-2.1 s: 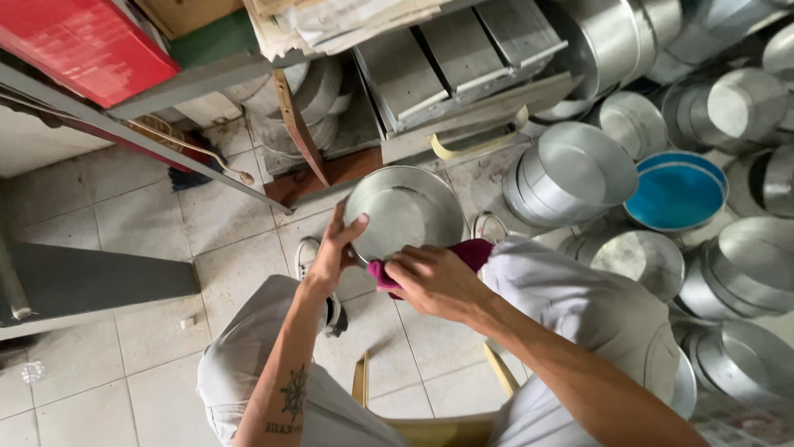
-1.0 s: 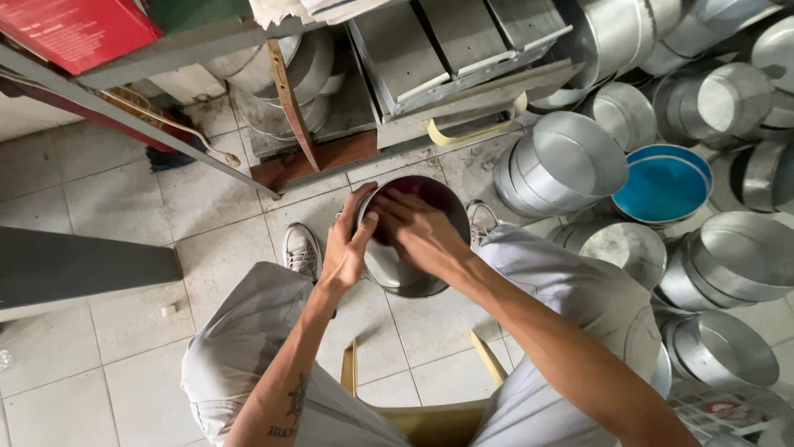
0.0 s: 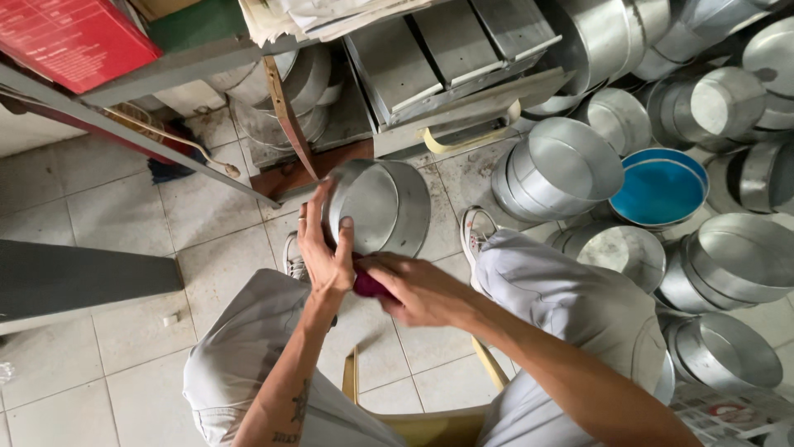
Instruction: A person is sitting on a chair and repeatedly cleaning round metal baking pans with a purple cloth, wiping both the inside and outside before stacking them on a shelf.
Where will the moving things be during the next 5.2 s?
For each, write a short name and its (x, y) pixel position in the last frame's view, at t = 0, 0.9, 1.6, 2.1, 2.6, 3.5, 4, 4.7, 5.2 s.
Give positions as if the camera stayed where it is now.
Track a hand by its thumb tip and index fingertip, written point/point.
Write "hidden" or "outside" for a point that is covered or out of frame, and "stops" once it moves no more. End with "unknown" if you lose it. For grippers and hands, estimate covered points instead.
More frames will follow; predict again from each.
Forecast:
round metal baking pan: (377, 214) (372, 265) (387, 271) (382, 239) (403, 229) (390, 244) (377, 257) (407, 238) (373, 233)
purple cloth: (371, 284) (433, 259) (429, 235) (391, 215) (440, 196) (412, 196) (384, 218) (439, 205) (383, 230)
left hand: (348, 232)/(329, 189) (338, 223)/(341, 247) (379, 259)/(370, 268) (372, 247)/(380, 233) (379, 248)/(382, 246) (360, 237)/(380, 242) (355, 227)/(369, 229) (389, 248)/(391, 249) (364, 234)/(369, 220)
right hand: (394, 291)/(377, 269) (413, 284)/(412, 277) (417, 247)/(416, 245) (399, 268)/(381, 239) (442, 188)/(431, 183) (416, 196)/(409, 211) (390, 260)/(382, 237) (442, 184)/(416, 187) (388, 263)/(372, 235)

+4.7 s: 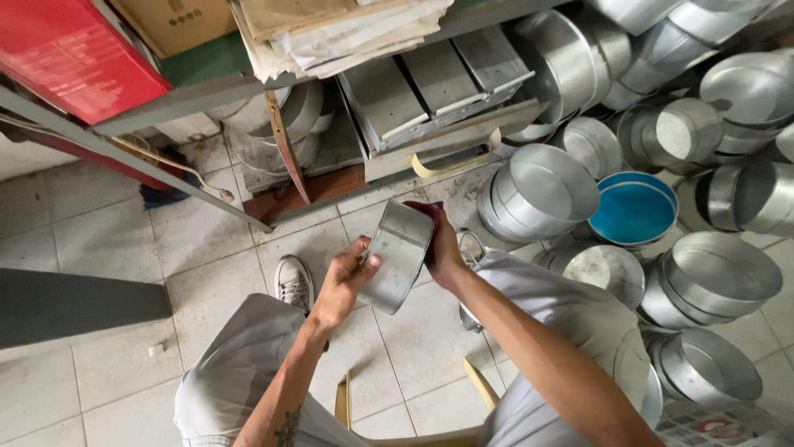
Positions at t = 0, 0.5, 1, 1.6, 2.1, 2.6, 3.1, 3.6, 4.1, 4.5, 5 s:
round metal baking pan: (398, 256) (365, 251) (385, 259) (379, 248) (389, 273) (385, 263) (393, 251) (420, 266) (406, 269) (393, 250) (374, 235)
purple cloth: (428, 223) (376, 248) (421, 225) (416, 239) (393, 240) (433, 243) (410, 255) (406, 239) (402, 235) (389, 305) (364, 286)
left hand: (381, 266)/(383, 266) (357, 253)/(361, 239) (353, 258)/(366, 260) (353, 256)/(363, 259) (376, 261)/(386, 271) (337, 233)/(341, 241) (363, 239)/(357, 220) (381, 245)/(378, 224) (376, 252)/(374, 222) (370, 260)/(355, 221) (342, 248)/(322, 211)
right hand: (431, 204)/(406, 207) (380, 279)/(365, 253) (427, 200)/(411, 227) (413, 220)/(397, 228) (390, 247)/(387, 235) (408, 233)/(424, 254) (398, 260)/(408, 272) (394, 271)/(392, 261) (396, 267)/(391, 260) (372, 305)/(359, 305) (370, 317)/(369, 312)

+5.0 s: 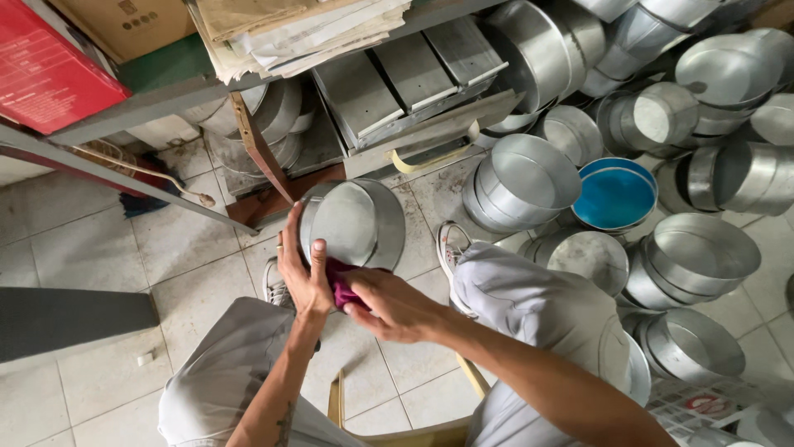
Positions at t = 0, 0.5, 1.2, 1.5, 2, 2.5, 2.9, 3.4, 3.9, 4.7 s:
round metal baking pan: (352, 231) (359, 249) (368, 280) (361, 280) (373, 259) (367, 259) (373, 261) (360, 268) (361, 260) (370, 264)
purple cloth: (346, 283) (376, 275) (407, 261) (411, 254) (413, 196) (375, 229) (377, 222) (369, 236) (369, 233) (394, 217)
left hand: (319, 246)/(299, 209) (329, 228)/(315, 210) (336, 251)/(340, 272) (338, 253)/(336, 276) (363, 265)/(365, 270) (351, 249)/(364, 257) (366, 259)/(373, 260) (355, 253)/(362, 247) (350, 255)/(362, 259) (358, 253)/(371, 246)
right hand: (353, 314)/(352, 308) (390, 300)/(395, 295) (400, 292)/(407, 278) (404, 281)/(409, 274) (422, 230)/(429, 228) (382, 242)/(374, 237) (378, 240)/(379, 227) (377, 247)/(368, 235) (378, 239)/(373, 229) (398, 213)/(387, 216)

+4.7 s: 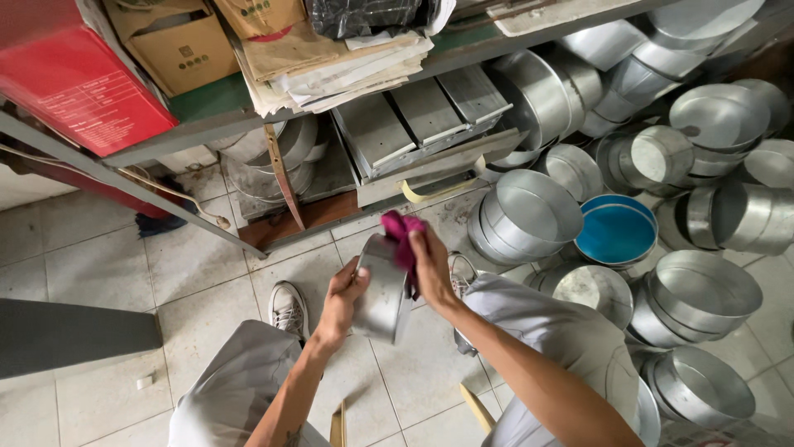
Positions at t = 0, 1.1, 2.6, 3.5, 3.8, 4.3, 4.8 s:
round metal baking pan: (378, 288) (377, 294) (347, 266) (376, 280) (394, 257) (404, 277) (409, 294)
purple cloth: (403, 243) (386, 264) (385, 274) (421, 267) (387, 302) (389, 293) (390, 295)
left hand: (368, 277)/(380, 271) (371, 288)/(380, 284) (322, 266)/(320, 263) (327, 254)/(339, 258) (362, 264)/(350, 246) (364, 271)/(360, 247) (376, 274)/(379, 246)
right hand: (407, 240)/(397, 243) (384, 265)/(374, 268) (392, 281)/(382, 266) (407, 249)/(407, 266) (372, 324)/(392, 320) (384, 297)/(387, 286) (381, 301)/(371, 285)

